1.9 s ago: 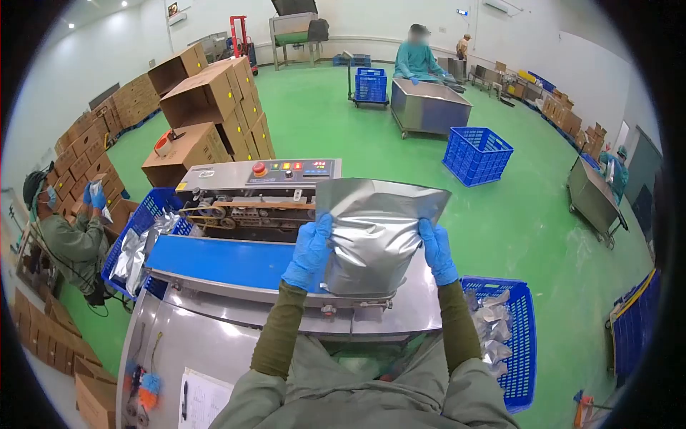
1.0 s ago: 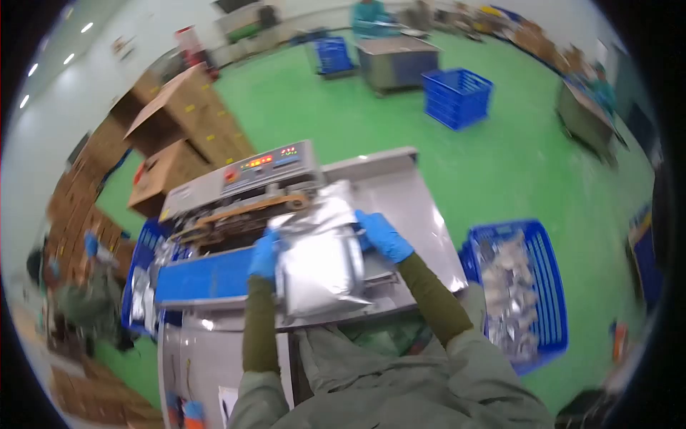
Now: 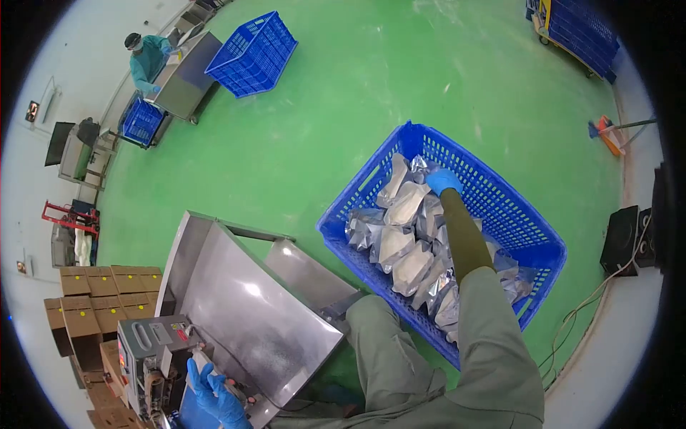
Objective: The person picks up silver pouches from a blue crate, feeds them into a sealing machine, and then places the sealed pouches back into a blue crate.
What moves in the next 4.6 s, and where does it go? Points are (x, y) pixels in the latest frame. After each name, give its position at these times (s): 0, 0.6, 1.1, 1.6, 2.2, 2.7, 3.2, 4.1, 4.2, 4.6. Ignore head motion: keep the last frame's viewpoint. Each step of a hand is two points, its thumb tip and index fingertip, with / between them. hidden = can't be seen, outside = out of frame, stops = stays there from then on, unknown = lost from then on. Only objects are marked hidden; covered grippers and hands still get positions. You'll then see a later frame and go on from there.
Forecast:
silver foil pouch: (422, 172) (323, 271) outside outside (175, 418) (198, 402) outside outside stops
silver pouch with yellow label: (393, 180) (393, 180) (393, 180) (393, 180) (393, 180) (393, 180) (393, 180) (379, 190) (346, 205) hidden
left hand: (211, 375)/(189, 362) (196, 408)/(183, 394) outside outside (153, 415)/(165, 414) (161, 400)/(172, 399) outside (200, 412)/(208, 419) (204, 411)/(210, 418) outside/(136, 416)
right hand: (429, 175)/(438, 175) (324, 222)/(353, 219) (91, 425)/(100, 424) outside/(143, 428) (143, 399)/(159, 392) (168, 370)/(180, 370) (195, 425)/outside (399, 171)/(408, 172) (371, 182)/(383, 183) unknown

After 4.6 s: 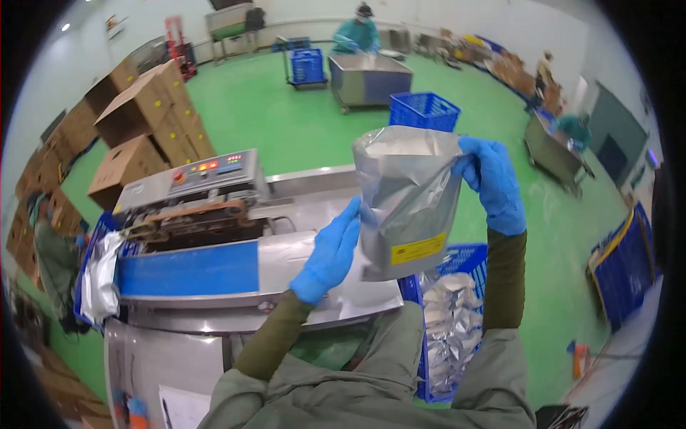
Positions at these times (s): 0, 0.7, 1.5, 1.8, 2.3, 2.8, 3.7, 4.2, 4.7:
silver pouch with yellow label: (405, 202) (251, 241) (278, 241) (278, 264) (225, 269) (166, 271) (97, 283) stops
silver pouch with yellow label: hidden hidden hidden hidden (461, 277) (463, 277) (253, 243) (151, 270) (187, 272)
left hand: (355, 228)/(355, 206) (236, 224)/(234, 218) (244, 208)/(261, 210) (246, 231)/(258, 234) (197, 240)/(186, 228) (213, 246)/(202, 232) (292, 210)/(293, 191) (226, 234)/(221, 230) (236, 224)/(251, 234)
right hand: (463, 144)/(457, 167) (326, 215)/(326, 213) (333, 199)/(329, 208) (314, 218)/(313, 229) (366, 243)/(361, 252) (475, 277)/(478, 281) (429, 140)/(434, 162) (331, 222)/(333, 211) (336, 210)/(333, 221)

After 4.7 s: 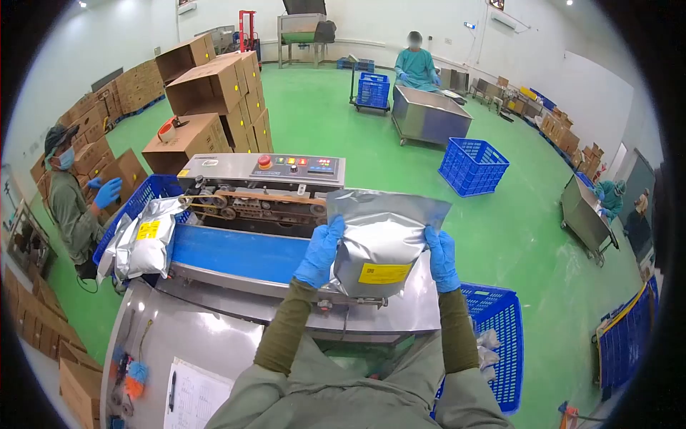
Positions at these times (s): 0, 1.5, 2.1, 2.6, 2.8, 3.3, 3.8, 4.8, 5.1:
silver pouch with yellow label: (382, 242) (142, 239) (142, 239) (142, 239) (142, 239) (142, 239) hidden hidden hidden
silver pouch with yellow label: hidden (517, 324) (483, 323) (480, 235) (393, 232) (398, 232) (391, 235) (366, 276) (149, 233)
silver pouch with yellow label: hidden hidden hidden hidden hidden hidden hidden (509, 339) (493, 351)
left hand: (343, 220)/(350, 233) (422, 281)/(412, 257) (398, 282)/(393, 287) (435, 236)/(431, 213) (348, 226)/(351, 219) (364, 219)/(366, 213) (354, 207)/(366, 212) (399, 297)/(389, 270) (401, 279)/(395, 262)
right hand: (430, 229)/(423, 238) (502, 308)/(496, 302) (507, 320)/(505, 328) (538, 212)/(528, 232) (482, 221)/(470, 237) (429, 237)/(425, 232) (437, 219)/(426, 221) (420, 283)/(396, 281) (504, 329)/(500, 331)

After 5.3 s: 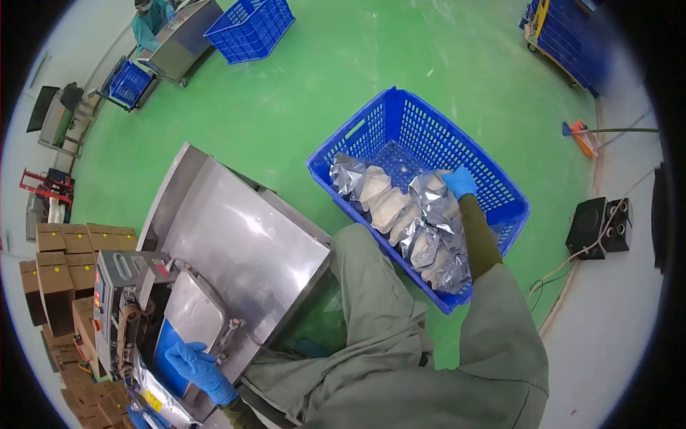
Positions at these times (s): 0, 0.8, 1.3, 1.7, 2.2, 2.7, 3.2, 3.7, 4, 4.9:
silver pouch with yellow label: (432, 187) (113, 399) (107, 424) (111, 398) (123, 369) (167, 351) (158, 418) stops
silver pouch with yellow label: hidden hidden hidden hidden hidden hidden (399, 340) (454, 212) (440, 204) (104, 423)
left hand: (180, 343)/(188, 347) (140, 392)/(103, 367) (89, 375)/(95, 374) (108, 382)/(121, 387) (114, 350)/(120, 337) (145, 329)/(157, 322) (142, 405)/(123, 389) (176, 352)/(179, 347) (192, 346)/(198, 353) (105, 386)/(114, 375)
right hand: (441, 173)/(452, 177) (35, 313)/(81, 326) (101, 320)/(114, 319) (121, 328)/(118, 322) (115, 303)/(126, 296) (147, 296)/(161, 301) (180, 350)/(178, 363) (462, 200)/(471, 205) (456, 188)/(464, 190) (119, 341)/(115, 335)

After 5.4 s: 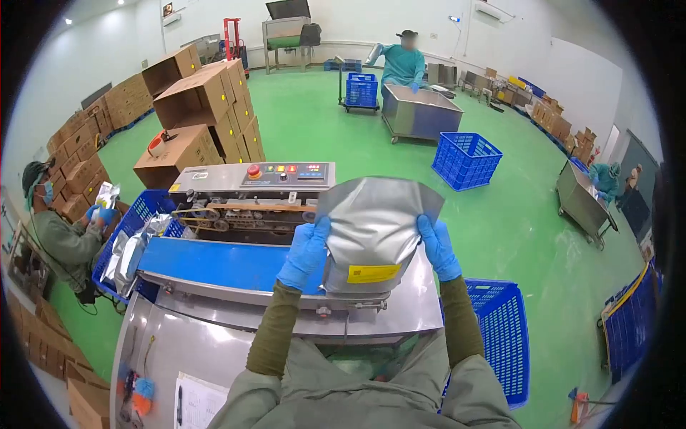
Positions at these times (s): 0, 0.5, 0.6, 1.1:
silver pouch with yellow label: (375, 236) (368, 271) (359, 269) (310, 268)
left hand: (330, 224)/(338, 231) (331, 234)/(337, 244) (323, 235)/(331, 245) (273, 230)/(281, 241)
right hand: (416, 221)/(410, 219) (406, 231)/(403, 246) (396, 232)/(394, 249) (348, 233)/(345, 243)

